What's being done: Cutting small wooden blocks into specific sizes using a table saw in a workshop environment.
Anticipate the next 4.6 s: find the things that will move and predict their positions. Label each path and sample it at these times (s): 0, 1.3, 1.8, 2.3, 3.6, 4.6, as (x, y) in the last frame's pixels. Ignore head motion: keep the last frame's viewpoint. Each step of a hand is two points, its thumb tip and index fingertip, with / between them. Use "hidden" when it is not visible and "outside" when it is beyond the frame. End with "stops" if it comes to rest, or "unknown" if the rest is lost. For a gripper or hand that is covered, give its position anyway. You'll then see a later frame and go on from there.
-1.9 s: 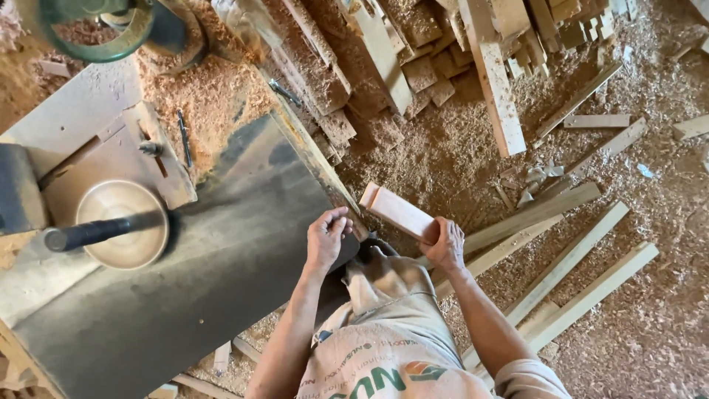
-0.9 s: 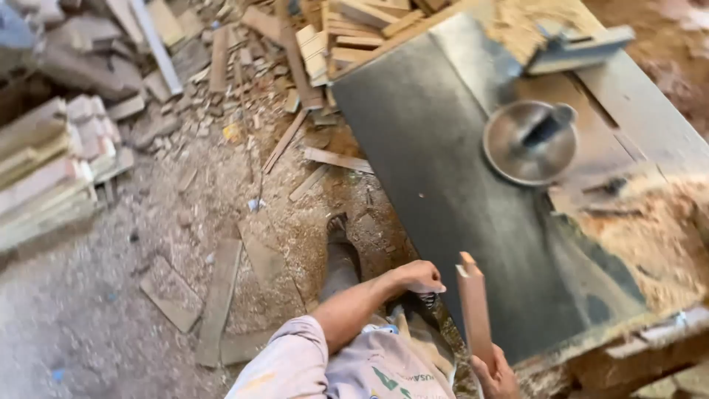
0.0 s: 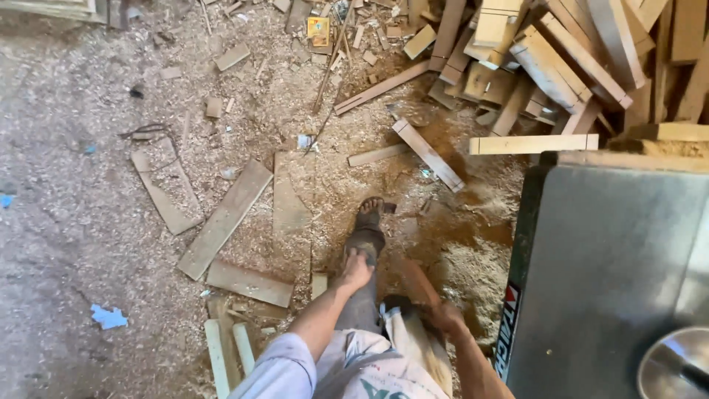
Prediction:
short reddish wooden block: (420, 287) (394, 183) (394, 183) (394, 183) (394, 183) hidden
long orange-brown wooden block: (428, 155) (413, 139) (406, 144) (435, 244) (493, 290) outside
left hand: (372, 267)/(365, 259) (368, 244)/(359, 244) (368, 241)/(359, 241) (358, 238)/(355, 244) (470, 213)/(485, 214) outside
right hand: (423, 300)/(433, 316) (426, 168)/(440, 152) (411, 172)/(422, 166) (433, 270)/(446, 263) (481, 355)/(508, 329) outside

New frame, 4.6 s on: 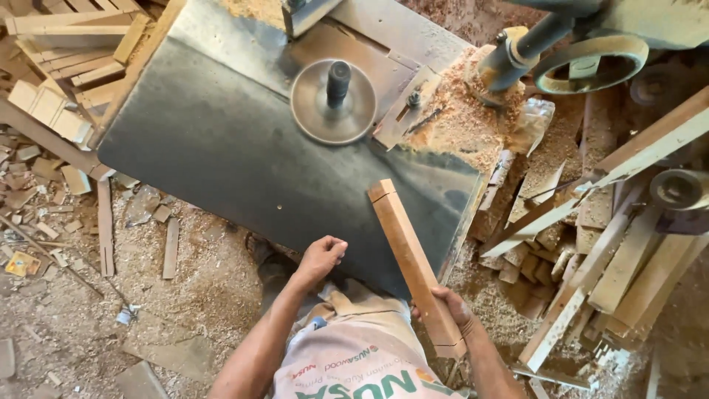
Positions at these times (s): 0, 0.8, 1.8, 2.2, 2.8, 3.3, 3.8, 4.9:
long orange-brown wooden block: (417, 267) (419, 253) (401, 205) (398, 198) (392, 192) (389, 187) (388, 184) (410, 222)
left hand: (345, 243)/(346, 250) (391, 209)/(383, 227) (392, 192)/(385, 208) (388, 185)/(383, 201) (385, 181)/(381, 198) (381, 176)/(377, 193) (379, 173)/(375, 191) (419, 209)/(391, 215)
right hand: (431, 288)/(413, 292) (441, 265)/(428, 272) (411, 253)/(432, 225) (410, 244)/(430, 217) (407, 239)/(426, 213) (403, 234)/(423, 208) (401, 232)/(421, 205) (423, 277)/(441, 249)

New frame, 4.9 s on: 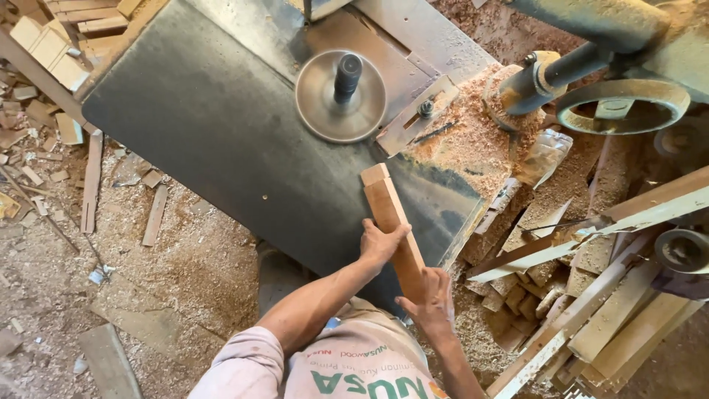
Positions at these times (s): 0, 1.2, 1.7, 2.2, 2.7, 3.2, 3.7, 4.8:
long orange-brown wooden block: (395, 236) (387, 205) (383, 195) (381, 191) (381, 190) (463, 273) (494, 251) (389, 205)
left hand: (407, 225)/(378, 226) (382, 202)/(374, 212) (380, 196)/(372, 208) (376, 190)/(368, 201) (375, 188)/(364, 200) (456, 280)/(484, 261) (452, 272)/(459, 231) (387, 203)/(378, 217)
right hand: (399, 296)/(424, 270) (391, 255)/(417, 233) (389, 250)/(415, 228) (385, 244)/(411, 222) (386, 246)/(411, 225) (477, 307)/(501, 277) (432, 315)/(484, 308) (395, 250)/(419, 225)

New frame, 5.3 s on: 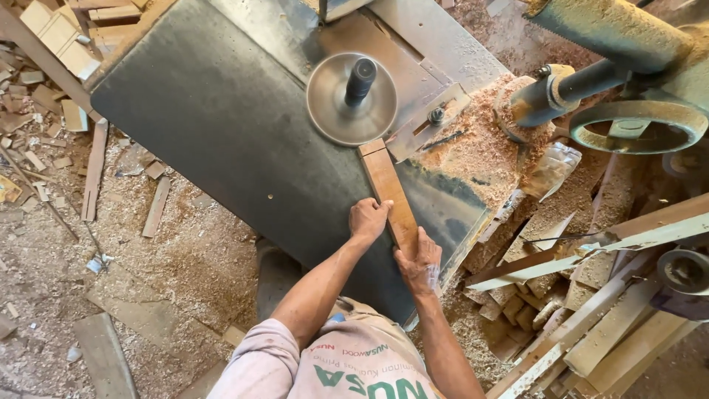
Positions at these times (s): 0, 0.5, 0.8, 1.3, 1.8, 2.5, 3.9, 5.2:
long orange-brown wooden block: (391, 199) (388, 196) (388, 194) (387, 195) (406, 263) (396, 213) (388, 195) (223, 256)
left hand: (389, 201)/(379, 216) (385, 197)/(376, 210) (385, 196)/(375, 210) (386, 202)/(376, 214) (417, 247)/(393, 238) (389, 211)/(377, 229) (381, 196)/(371, 214) (199, 281)/(190, 282)
right hand: (394, 250)/(420, 227) (390, 246)/(416, 222) (389, 245)/(415, 221) (390, 251)/(416, 228) (404, 298)/(422, 280) (393, 260)/(421, 241) (385, 244)/(414, 225) (199, 279)/(220, 256)

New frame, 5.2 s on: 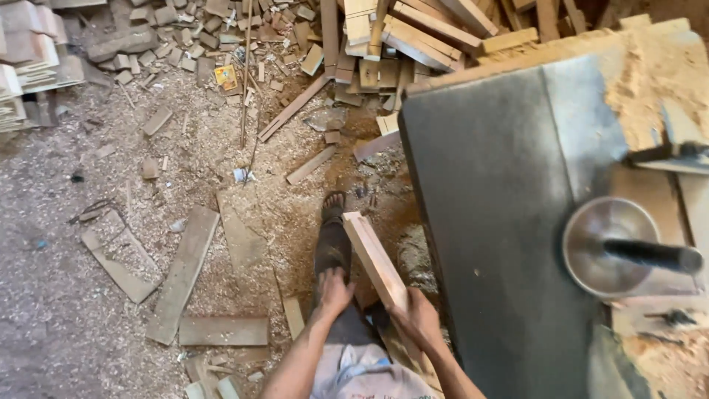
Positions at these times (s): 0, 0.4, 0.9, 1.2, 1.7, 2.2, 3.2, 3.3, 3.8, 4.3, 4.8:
short reddish wooden block: (379, 146) (379, 146) (368, 152) (370, 157) (346, 129) stops
long orange-brown wooden block: (383, 277) (339, 176) (338, 138) stops
long pale yellow wooden block: (389, 123) (389, 123) (389, 123) (389, 123) (389, 123) (411, 89) (443, 312) (487, 348) outside (593, 392) (594, 381)
left hand: (353, 283)/(344, 278) (324, 236)/(309, 226) (343, 205)/(334, 203) (344, 197)/(337, 197) (343, 203)/(338, 202) (337, 202)/(334, 203) (419, 298)/(422, 278) (424, 291)/(426, 294) outside (586, 387)/(567, 385) (589, 381)/(575, 383)
right hand: (391, 308)/(405, 292) (334, 180)/(346, 179) (365, 132)/(377, 144) (367, 136)/(379, 142) (347, 130)/(364, 133) (382, 102)/(385, 110) (464, 383)/(487, 356) outside outside outside outside

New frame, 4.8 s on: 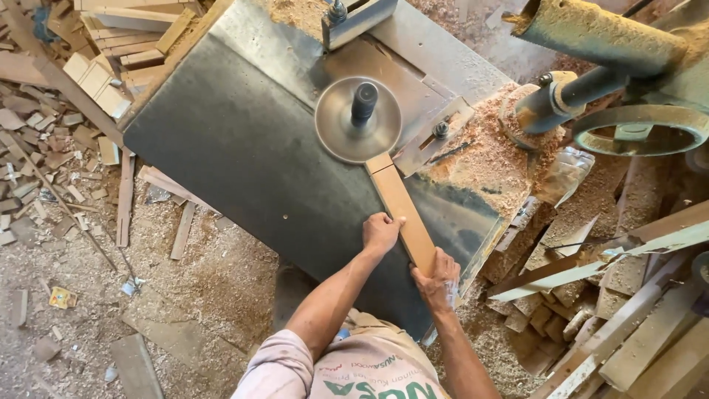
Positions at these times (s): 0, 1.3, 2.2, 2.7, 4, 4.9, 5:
long pale yellow wooden block: (403, 216) (412, 236) (410, 234) (404, 222) (399, 211) (439, 226) (421, 235)
left hand: (401, 219)/(391, 228) (418, 244)/(393, 241) (410, 240)/(397, 254) (402, 227)/(390, 236) (392, 211)/(382, 220) (456, 252)/(437, 250) (430, 249)/(415, 250)
right hand: (411, 267)/(437, 247) (419, 291)/(442, 278) (417, 292)/(443, 272) (410, 276)/(435, 257) (402, 263)/(427, 243) (436, 299)/(472, 271) (426, 294)/(453, 273)

